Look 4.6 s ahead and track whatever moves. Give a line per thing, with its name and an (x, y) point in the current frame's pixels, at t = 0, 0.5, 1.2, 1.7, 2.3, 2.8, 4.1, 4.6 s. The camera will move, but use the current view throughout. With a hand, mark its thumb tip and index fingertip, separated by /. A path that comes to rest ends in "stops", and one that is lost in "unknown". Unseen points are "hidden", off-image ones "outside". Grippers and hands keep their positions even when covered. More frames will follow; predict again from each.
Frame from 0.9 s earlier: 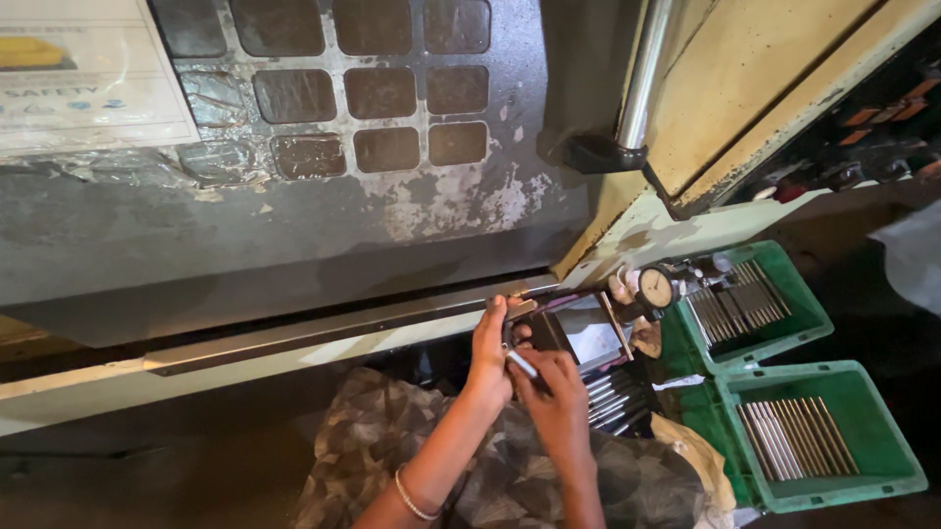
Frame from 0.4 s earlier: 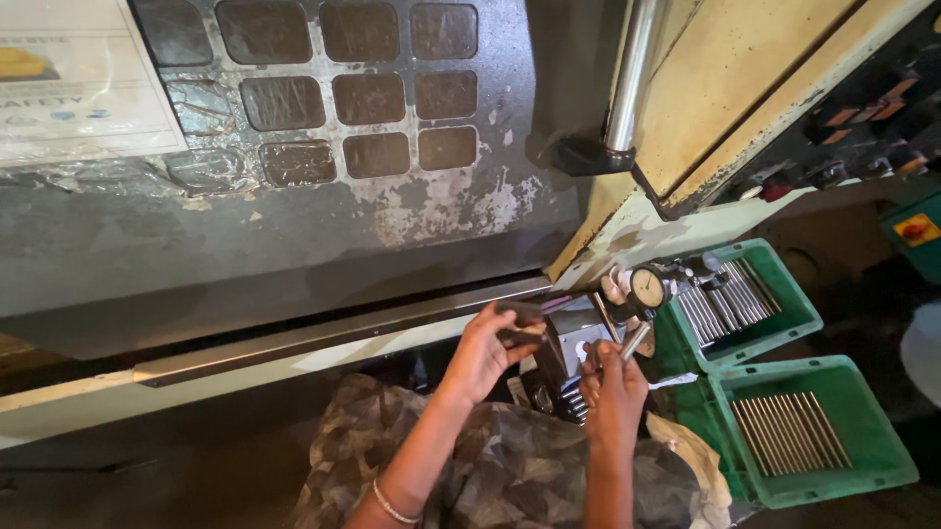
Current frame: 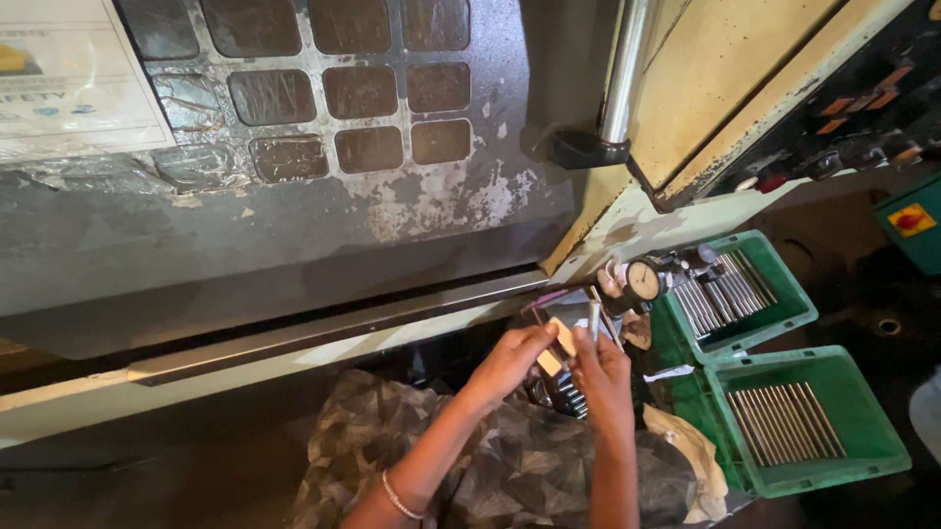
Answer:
polished steel rod: (594, 323) (552, 331) (662, 330) (789, 357) (810, 360) (916, 390) hidden hidden
dark metal snap gauge: (553, 347) (522, 364) (502, 356) (502, 360) (504, 361) (505, 359) (519, 328) hidden
left hand: (549, 327)/(556, 352) (538, 322)/(547, 343) (510, 310)/(504, 349) (506, 317)/(510, 343) (509, 317)/(507, 349) (511, 317)/(514, 346) (497, 296)/(520, 294) (517, 309)/(531, 303)
right hand: (583, 334)/(573, 338) (564, 351)/(561, 354) (651, 342)/(640, 343) (776, 354)/(774, 340) (801, 358)/(797, 343) (883, 367)/(863, 347) (529, 345)/(537, 327) (618, 304)/(623, 298)

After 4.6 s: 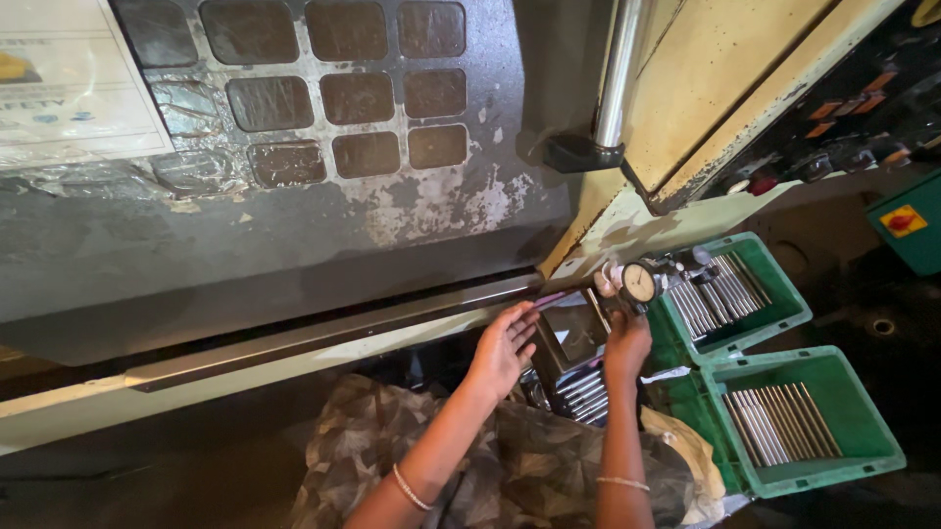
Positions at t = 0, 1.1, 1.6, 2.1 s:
polished steel rod: hidden hidden (546, 363) (523, 334)
left hand: (515, 312)/(528, 306) (537, 343)/(554, 372) (499, 347)/(499, 330) (511, 341)/(509, 316)
right hand: (615, 306)/(620, 300) (601, 345)/(613, 352) (552, 352)/(531, 359) (562, 334)/(539, 336)

